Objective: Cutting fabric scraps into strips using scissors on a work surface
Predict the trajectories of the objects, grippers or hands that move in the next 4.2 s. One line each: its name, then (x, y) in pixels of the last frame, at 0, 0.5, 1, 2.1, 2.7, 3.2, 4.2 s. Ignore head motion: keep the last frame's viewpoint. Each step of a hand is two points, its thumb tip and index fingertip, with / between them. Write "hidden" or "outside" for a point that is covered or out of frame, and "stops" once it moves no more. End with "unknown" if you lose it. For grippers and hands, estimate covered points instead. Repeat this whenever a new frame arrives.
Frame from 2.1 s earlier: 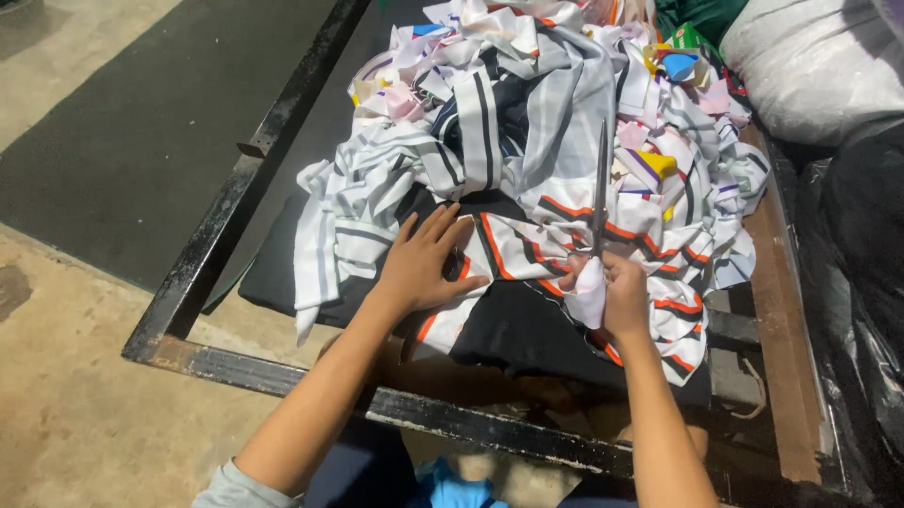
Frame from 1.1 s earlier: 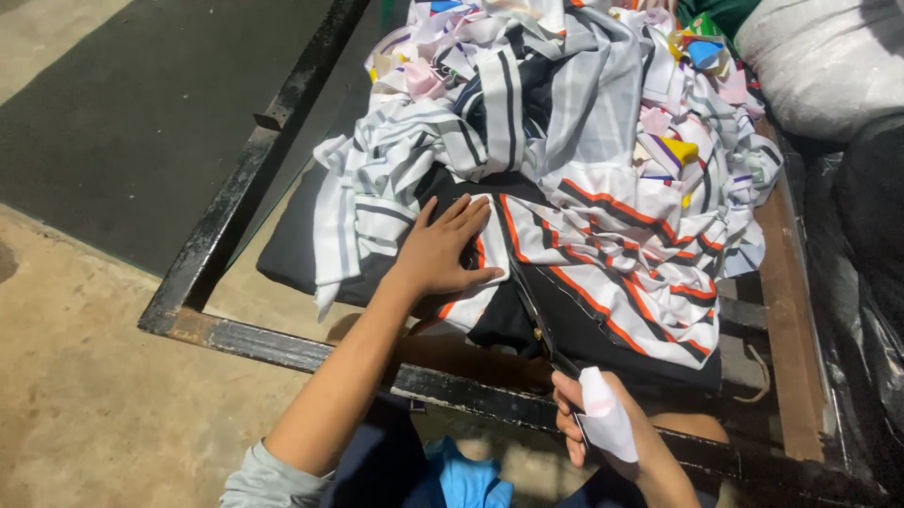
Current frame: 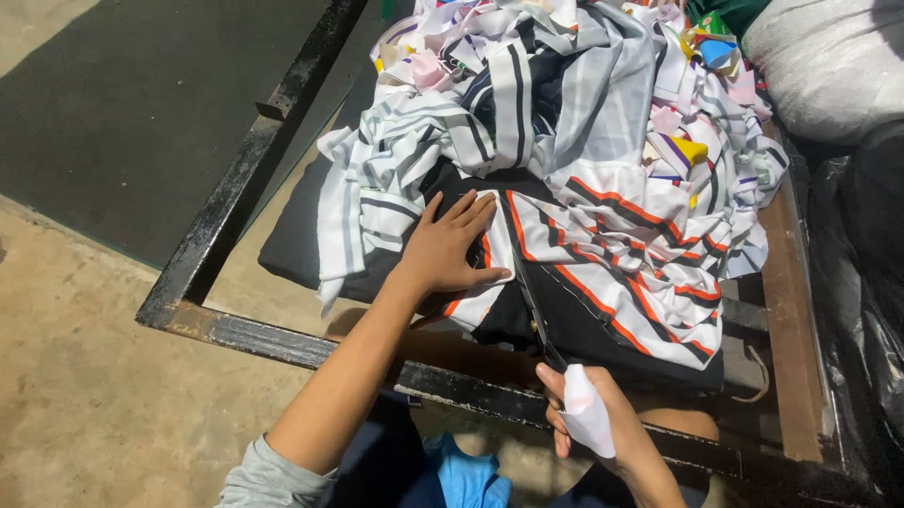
large black scissors: (542, 336) (539, 335) (537, 331) (529, 315) (527, 305) (526, 297) (522, 293)
right hand: (536, 368)/(572, 404) (525, 371)/(568, 411) (523, 362)/(563, 408) (514, 345)/(556, 393) (510, 337)/(559, 383) (508, 329)/(552, 375) (516, 328)/(539, 379)

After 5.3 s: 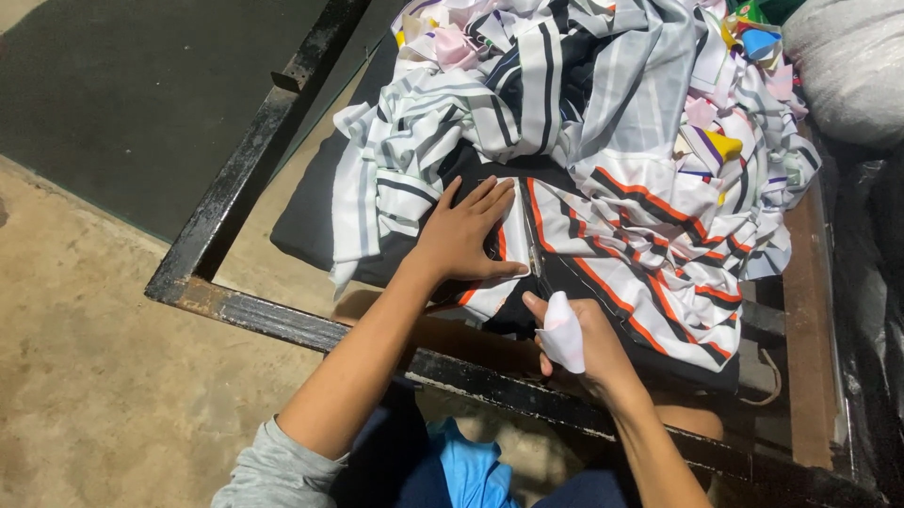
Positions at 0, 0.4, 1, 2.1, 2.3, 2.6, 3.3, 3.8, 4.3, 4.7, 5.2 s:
large black scissors: (538, 268) (539, 265) (538, 258) (655, 325) (680, 325) (714, 333) (694, 326) (684, 334) (631, 210) (734, 248) outside
white fabric panel with orange and black stripes: (641, 254) (641, 254) (641, 254) (641, 254) (641, 254) (636, 258) (511, 196) (525, 234) (521, 230) (551, 264) (608, 150)
right hand: (528, 300)/(547, 350) (535, 291)/(548, 344) (526, 290)/(554, 338) (627, 370)/(646, 403) (649, 368)/(667, 402) (671, 359)/(669, 404) (664, 373)/(685, 412) (657, 349)/(636, 376) (618, 231)/(615, 231) (677, 270)/(687, 258) (892, 62)/outside

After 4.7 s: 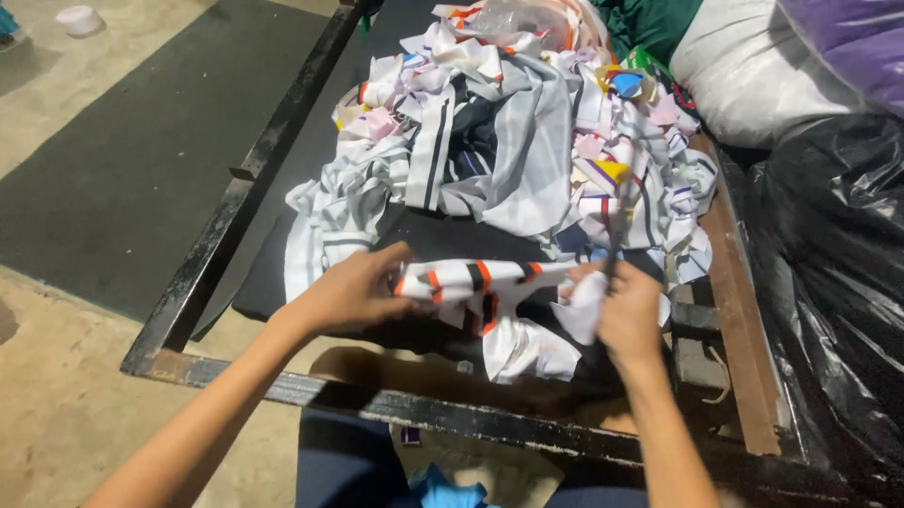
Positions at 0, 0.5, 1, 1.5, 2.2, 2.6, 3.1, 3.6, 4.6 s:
large black scissors: (613, 254) (773, 32) (626, 230) (648, 257) (501, 410) (478, 401) (451, 385) (448, 379) (447, 378)
white fabric panel with orange and black stripes: (487, 294) (525, 188) (515, 154) (527, 170) stops
left hand: (408, 305)/(409, 275) (447, 109)/(452, 57) (546, 315)/(554, 268) (480, 294)/(475, 260) (435, 298)/(421, 302) (420, 286)/(410, 265) (423, 291)/(420, 281) (420, 296)/(419, 280) (413, 296)/(417, 280)
right hand: (571, 280)/(580, 268) (698, 91)/(714, 85) (593, 243)/(595, 261) (619, 283)/(620, 297) (523, 453)/(504, 484) (492, 438)/(471, 481) (451, 425)/(450, 474) (445, 421)/(447, 466) (440, 426)/(446, 464)

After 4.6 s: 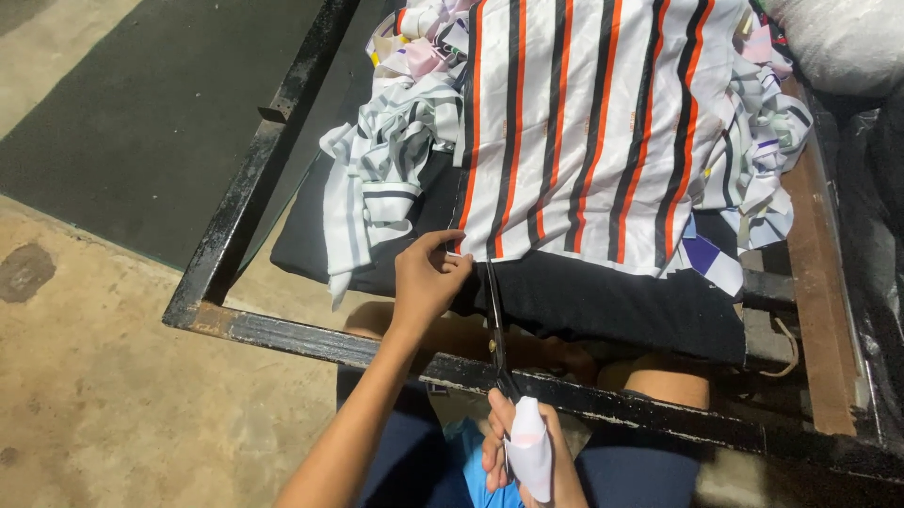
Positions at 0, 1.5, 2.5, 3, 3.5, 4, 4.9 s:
large black scissors: (497, 347) (494, 338) (530, 357) (652, 385) (612, 376) (569, 367) (550, 347)
white fabric panel with orange and black stripes: (590, 124) (589, 127) (591, 128) (589, 130) (597, 139) (598, 142) (589, 148)
left hand: (462, 258)/(466, 240) (476, 258)/(461, 231) (480, 265)/(472, 233) (596, 309)/(590, 250) (573, 304)/(580, 277) (509, 280)/(508, 282) (512, 279)/(509, 281)
right hand: (491, 396)/(498, 434) (487, 390)/(493, 432) (516, 409)/(514, 453) (685, 493)/(649, 506) unknown

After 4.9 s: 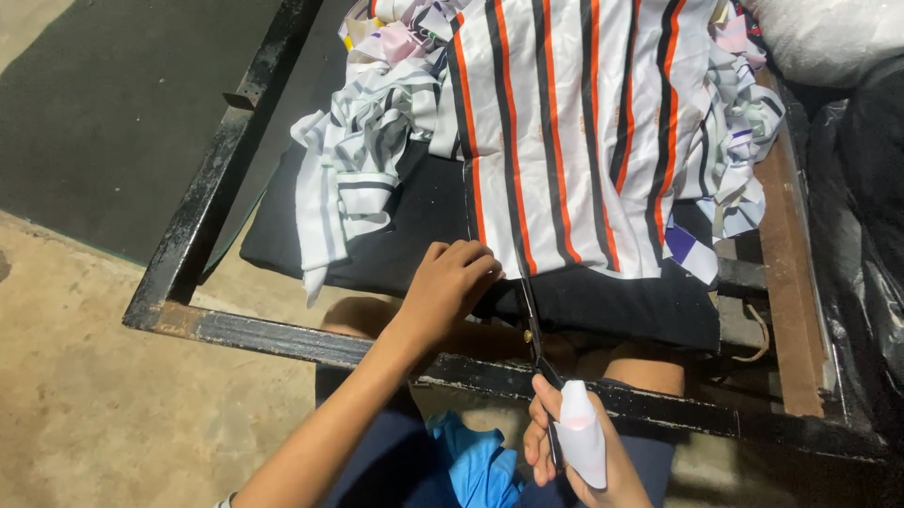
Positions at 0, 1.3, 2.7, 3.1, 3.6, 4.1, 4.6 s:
large black scissors: (534, 339) (532, 330) (531, 319) (530, 316) (528, 310) (528, 303) (529, 298)
right hand: (534, 376)/(539, 428) (528, 369)/(538, 425) (543, 361)/(538, 405) (530, 354)/(536, 406) (531, 345)/(535, 397) (535, 340)/(536, 390) (540, 335)/(537, 383)

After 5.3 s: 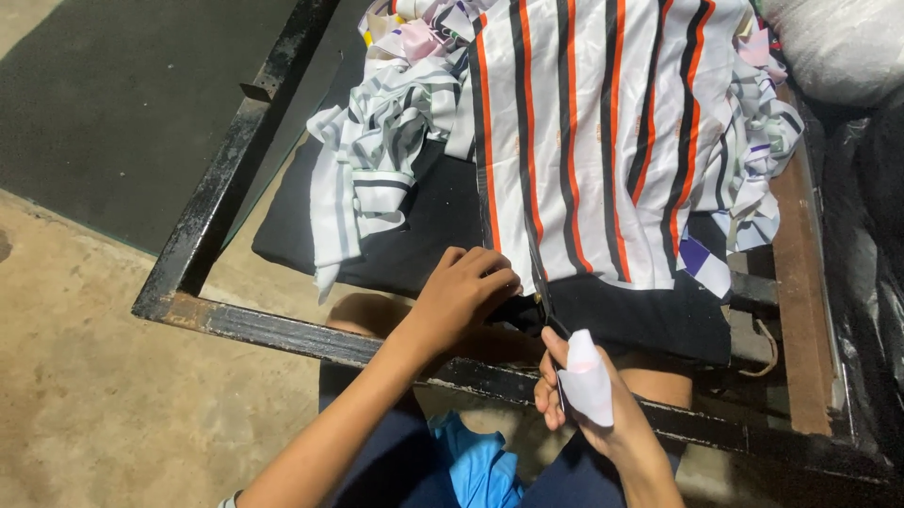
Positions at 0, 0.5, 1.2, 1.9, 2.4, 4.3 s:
large black scissors: (544, 298) (543, 289) (539, 285) (538, 273) (553, 329) (726, 259)
left hand: (512, 286)/(510, 287) (512, 288)/(513, 288) (514, 292)/(511, 293) (516, 296)/(511, 295) (500, 267)/(504, 241) (612, 340)/(615, 284)
right hand: (544, 329)/(552, 383) (547, 320)/(557, 372) (542, 318)/(557, 369) (538, 301)/(545, 347) (576, 367)/(577, 420) (680, 308)/(687, 328)

